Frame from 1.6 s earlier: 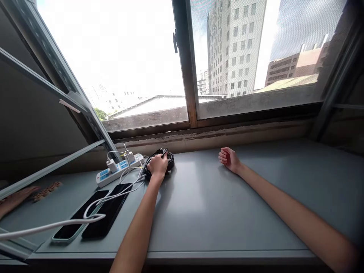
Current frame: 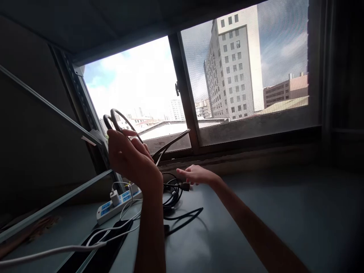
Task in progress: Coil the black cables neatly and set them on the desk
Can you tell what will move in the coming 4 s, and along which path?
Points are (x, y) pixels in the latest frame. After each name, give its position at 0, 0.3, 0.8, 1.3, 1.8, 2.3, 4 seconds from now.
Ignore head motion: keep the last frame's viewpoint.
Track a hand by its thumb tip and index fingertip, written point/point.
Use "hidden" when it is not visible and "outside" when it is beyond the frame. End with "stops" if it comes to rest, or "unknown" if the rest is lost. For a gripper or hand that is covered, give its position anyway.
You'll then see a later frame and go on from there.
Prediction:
black HDMI cable: (159, 155) (165, 160) (164, 161) (168, 161) (150, 162) (132, 166) (145, 161)
left hand: (112, 134)/(139, 143) (136, 134)/(152, 146) (127, 141)/(149, 150) (141, 140)/(159, 152) (100, 146)/(121, 151) (73, 162)/(96, 163) (113, 147)/(124, 152)
right hand: (175, 171)/(188, 183) (187, 192)/(196, 193) (175, 197)/(174, 187) (187, 181)/(188, 181) (174, 194)/(175, 196) (198, 260)/(177, 243) unknown

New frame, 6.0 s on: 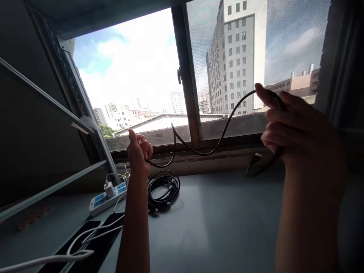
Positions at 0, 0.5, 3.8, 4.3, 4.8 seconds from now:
black HDMI cable: (204, 154) (204, 165) (193, 176) (196, 177) (191, 172)
left hand: (130, 128)/(142, 143) (138, 127)/(155, 153) (181, 144)/(176, 161) (182, 148)/(176, 161) (173, 143)/(166, 157)

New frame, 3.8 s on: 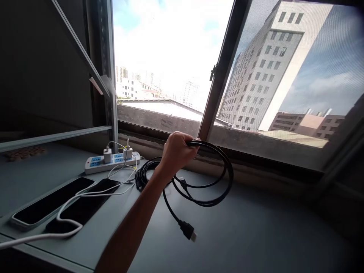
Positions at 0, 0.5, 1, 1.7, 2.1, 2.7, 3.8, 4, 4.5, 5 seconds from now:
black HDMI cable: (202, 176) (204, 177) (202, 171) (228, 152) (232, 147) (221, 140) (223, 153) (220, 155) (220, 161) (219, 160)
left hand: (200, 142)/(190, 156) (199, 146)/(190, 156) (193, 139)/(183, 149) (208, 143)/(204, 156) (224, 157)/(225, 175) (202, 129)/(199, 141) (206, 126)/(202, 144) (201, 123)/(202, 146) (206, 129)/(204, 147) (216, 133)/(205, 151)

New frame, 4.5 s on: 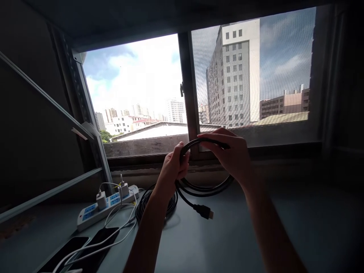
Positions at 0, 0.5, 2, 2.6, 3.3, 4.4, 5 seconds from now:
black HDMI cable: (206, 168) (205, 167) (195, 170) (198, 168) (196, 181) (205, 173) (209, 177)
left hand: (183, 141)/(187, 159) (191, 142)/(189, 163) (178, 139)/(173, 162) (176, 139)/(177, 156) (201, 162)/(186, 169) (205, 163)/(202, 157) (193, 172)/(192, 175)
right hand: (201, 143)/(198, 138) (200, 139)/(203, 136) (204, 140)/(208, 153) (198, 144)/(197, 132) (195, 151)/(195, 153) (205, 144)/(208, 155) (212, 168)/(216, 170)

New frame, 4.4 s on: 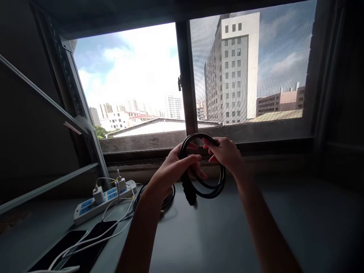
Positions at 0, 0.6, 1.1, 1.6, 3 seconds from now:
black HDMI cable: (202, 167) (205, 171) (202, 184) (200, 195) (197, 197)
left hand: (202, 156)/(199, 151) (191, 167)/(189, 170) (187, 188)/(184, 182) (193, 190)/(188, 187) (168, 177)/(166, 185)
right hand: (202, 139)/(205, 150) (209, 163)/(213, 165) (208, 180)/(210, 180) (204, 183)/(206, 181) unknown

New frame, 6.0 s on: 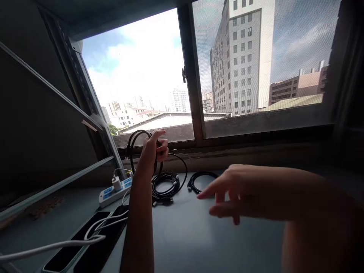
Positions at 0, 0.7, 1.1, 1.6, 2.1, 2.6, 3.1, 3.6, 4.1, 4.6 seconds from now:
black HDMI cable: (155, 159) (150, 156) (160, 145) (204, 149) (193, 151) (192, 143) (200, 172) (214, 170) (207, 162) (199, 167)
left hand: (167, 130)/(164, 138) (178, 129)/(168, 125) (168, 123)/(164, 122) (163, 123)/(174, 134) (171, 119)/(179, 149) (154, 115)/(167, 134) (184, 126)/(203, 155) (190, 127)/(188, 135) (193, 135)/(187, 157) (180, 136)/(171, 150)
right hand: (211, 209)/(210, 205) (178, 166)/(179, 165) (187, 132)/(180, 124) (236, 113)/(230, 111) (182, 149)/(190, 135) (203, 131)/(196, 127) (186, 158)/(190, 154) (205, 143)/(199, 139) (203, 137)/(195, 131) unknown

